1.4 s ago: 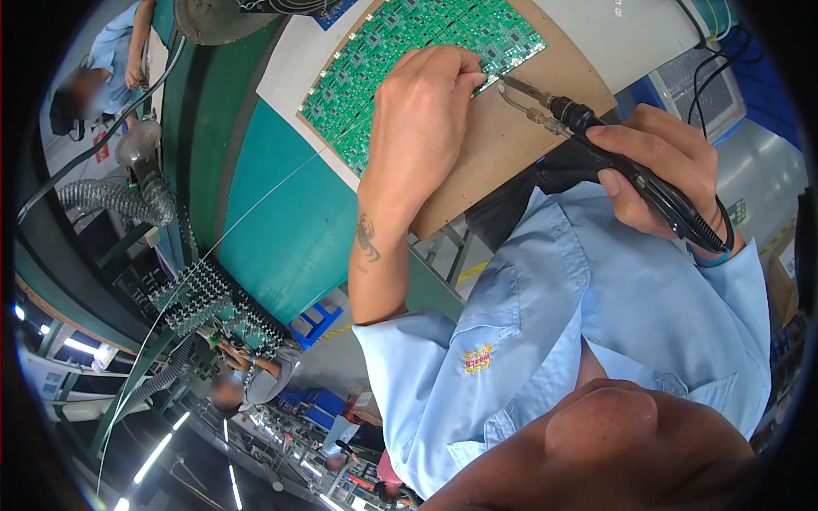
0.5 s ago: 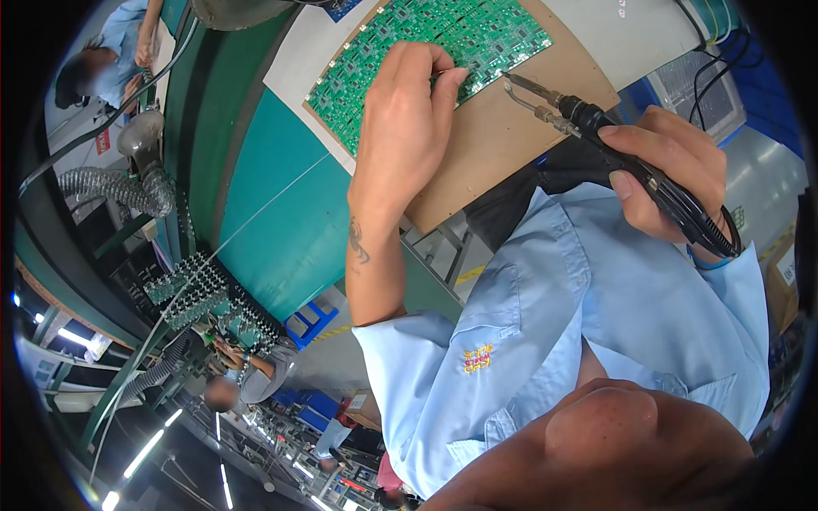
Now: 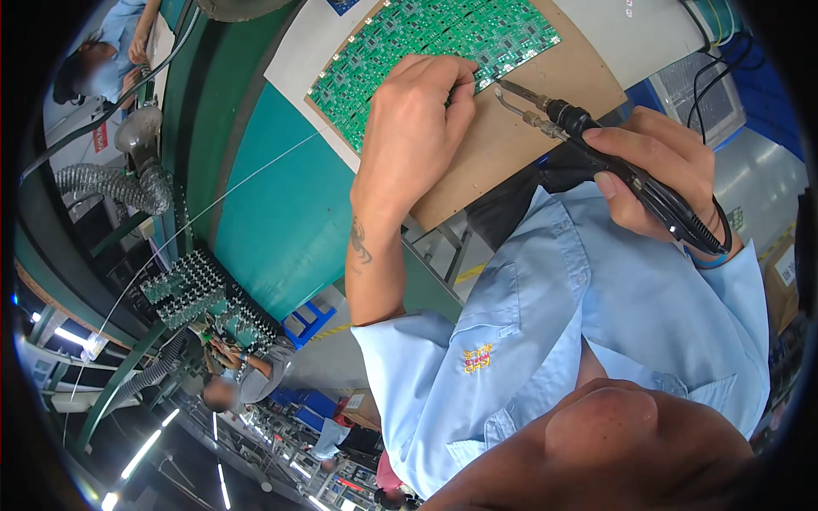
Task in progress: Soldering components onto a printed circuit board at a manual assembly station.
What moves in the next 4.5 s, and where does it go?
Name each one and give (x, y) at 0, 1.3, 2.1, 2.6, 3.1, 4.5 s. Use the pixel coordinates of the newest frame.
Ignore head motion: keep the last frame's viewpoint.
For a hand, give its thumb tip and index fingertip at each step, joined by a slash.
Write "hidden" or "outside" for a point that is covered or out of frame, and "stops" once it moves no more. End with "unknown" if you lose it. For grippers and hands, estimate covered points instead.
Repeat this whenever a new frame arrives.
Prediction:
black soldering iron: (608, 153) (606, 159) (673, 55) (601, 158) (584, 166) (581, 175)
thin silver solder wire: (224, 195) (228, 211) (247, 242) (231, 212) (226, 211) (235, 220)
left hand: (463, 96)/(467, 83) (461, 93)/(471, 84) (441, 99)/(441, 92) (436, 105)/(440, 97) (442, 104)/(449, 94) (449, 102)/(452, 95)
right hand: (603, 180)/(590, 138) (600, 183)/(588, 141) (649, 61)/(640, 15) (596, 181)/(584, 136) (580, 187)/(565, 148) (576, 195)/(561, 157)

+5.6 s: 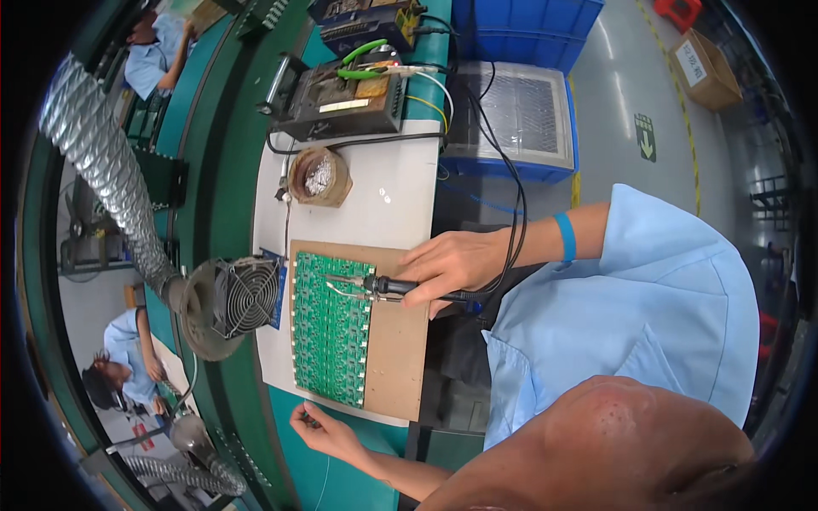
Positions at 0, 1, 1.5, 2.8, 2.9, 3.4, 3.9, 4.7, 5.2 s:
black soldering iron: (403, 287) (409, 259) (398, 267) (407, 182) (402, 173) (411, 253) (449, 317) (443, 327) (442, 330)
thin silver solder wire: (325, 479) (328, 479) (326, 476) (316, 496) (319, 501) (298, 483) (282, 464) (279, 461) (285, 464)
left hand: (306, 407)/(308, 405) (320, 414)/(323, 412) (311, 408)/(315, 407) (330, 407)/(328, 406) (333, 405)/(330, 403) (352, 363)/(349, 359) (362, 356)/(358, 354) (366, 363)/(362, 367) (368, 357)/(365, 358)
right hand: (431, 317)/(406, 301) (439, 292)/(412, 275) (415, 295)/(388, 280) (400, 200)/(377, 178) (384, 187)/(358, 165) (418, 257)/(386, 241) (466, 330)/(436, 321) (456, 340)/(428, 329) (458, 342)/(426, 333)

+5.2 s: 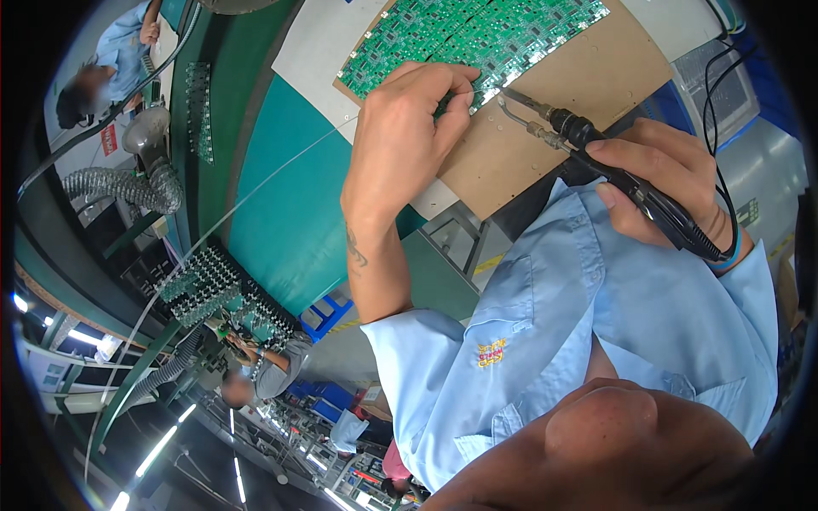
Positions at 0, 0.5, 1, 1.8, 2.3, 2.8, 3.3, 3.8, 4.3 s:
black soldering iron: (608, 164) (611, 166) (619, 160) (588, 172) (585, 173) (592, 179) (713, 27) (670, 55) (582, 180)
thin silver solder wire: (240, 201) (245, 207) (244, 213) (239, 203) (240, 197) (236, 199) (246, 212) (243, 241) (235, 195)
left hand: (461, 104)/(456, 103) (466, 97)/(467, 89) (456, 105)/(458, 96) (448, 109)/(454, 98) (452, 107)/(455, 105) (452, 106)/(457, 94) (448, 113)/(449, 104) (419, 116)/(417, 112) (434, 118)/(435, 115)
right hand: (605, 191)/(592, 148) (606, 193)/(595, 151) (613, 188)/(601, 150) (584, 196)/(571, 157) (583, 194)/(565, 161) (589, 201)/(575, 163) outside (657, 62)/(643, 15) (580, 202)/(563, 166)

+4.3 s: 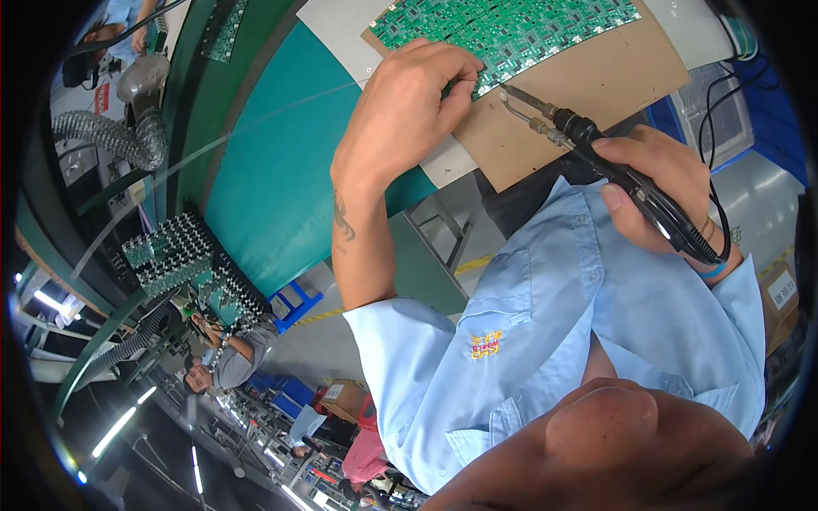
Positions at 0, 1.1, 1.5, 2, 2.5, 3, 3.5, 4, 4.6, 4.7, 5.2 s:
black soldering iron: (610, 162) (594, 162) (597, 165) (611, 160) (596, 164) (578, 166) (573, 167) (570, 167) (572, 171) (572, 171) (622, 147)
thin silver solder wire: (230, 134) (237, 119) (241, 140) (231, 152) (229, 137) (236, 165) (234, 161) (231, 137) stops
left hand: (461, 87)/(463, 83) (475, 83)/(477, 75) (465, 86)/(472, 76) (442, 79)/(443, 70) (443, 93)/(447, 86) (446, 98)/(453, 85) (448, 98)/(454, 83) (454, 95)/(450, 96) (450, 96)/(444, 97) (451, 95)/(445, 96) (448, 95)/(450, 88)
right hand: (603, 185)/(596, 144) (592, 186)/(581, 144) (596, 189)/(586, 147) (605, 187)/(595, 143) (594, 189)/(584, 147) (574, 190)/(561, 149) (569, 188)/(554, 149) (568, 190)/(553, 148) (569, 199)/(559, 153) (571, 196)/(560, 154) (617, 186)/(615, 136)

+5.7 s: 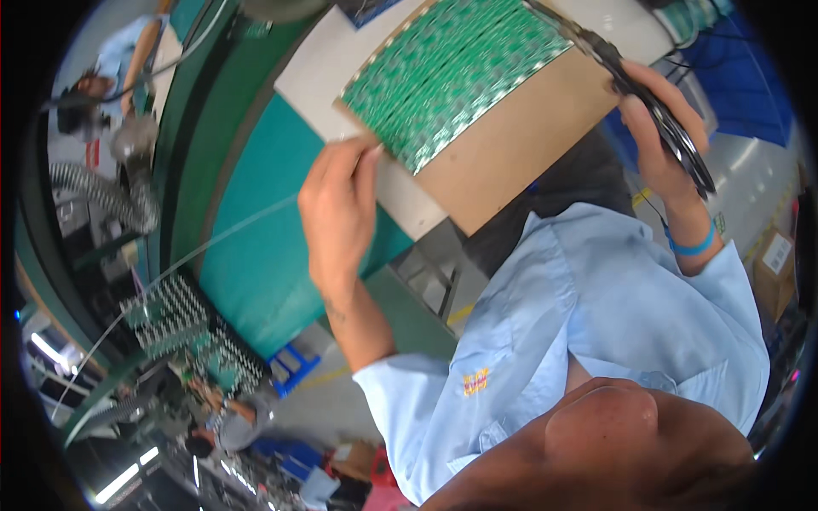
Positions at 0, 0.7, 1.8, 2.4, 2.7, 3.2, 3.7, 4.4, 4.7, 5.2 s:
black soldering iron: (633, 87) (593, 61) (620, 107) (569, 181) (569, 160) (572, 143) (581, 145) (583, 142) (566, 134) (558, 105)
thin silver solder wire: (217, 236) hidden (216, 277) (227, 238) (229, 237) (200, 248) (213, 324) (271, 374) (309, 384) (315, 406)
green circuit board panel: (454, 70) (454, 70) (454, 70) (454, 70) (454, 70) (459, 66) (459, 86) (444, 136) (424, 172) (408, 194)
brown cardboard sheet: (483, 100) (483, 100) (483, 100) (483, 100) (483, 100) (487, 89) (491, 106) (477, 139) (456, 158) (434, 168)
left hand: (371, 158)/(370, 148) (326, 178)/(330, 177) (390, 173)/(382, 162) (415, 161)/(415, 158) (392, 142)/(389, 136) (346, 121)/(347, 120) (355, 163)/(354, 160) (384, 246)/(382, 243) (403, 288)/(403, 286) (428, 306)/(429, 305)
right hand: (620, 113)/(614, 72) (582, 97)/(585, 67) (609, 157)/(615, 116) (581, 220)/(569, 174) (579, 201)/(571, 156) (561, 196)/(565, 170) (560, 190)/(572, 166) (575, 188)/(582, 160) (565, 175)/(565, 149) (550, 139)/(547, 111)

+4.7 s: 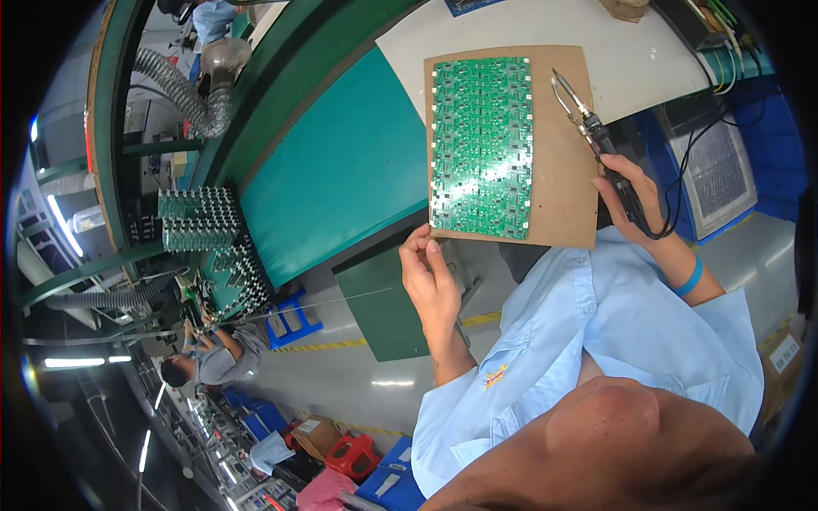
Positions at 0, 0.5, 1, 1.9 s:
black soldering iron: (606, 147) (602, 121) (643, 102) (630, 120)
thin silver solder wire: (313, 304) (309, 328) (370, 300) (396, 231)
green circuit board panel: (481, 148) (462, 163) (497, 144) (514, 110)
brown cardboard sheet: (510, 147) (490, 149) (506, 127) (511, 91)
left hand: (432, 245)/(432, 245) (449, 269)/(450, 270) (515, 260)/(514, 257) (576, 210)/(575, 202)
right hand: (599, 185)/(601, 158) (592, 150)/(592, 122) (626, 136)/(634, 101) (612, 175)/(624, 122)

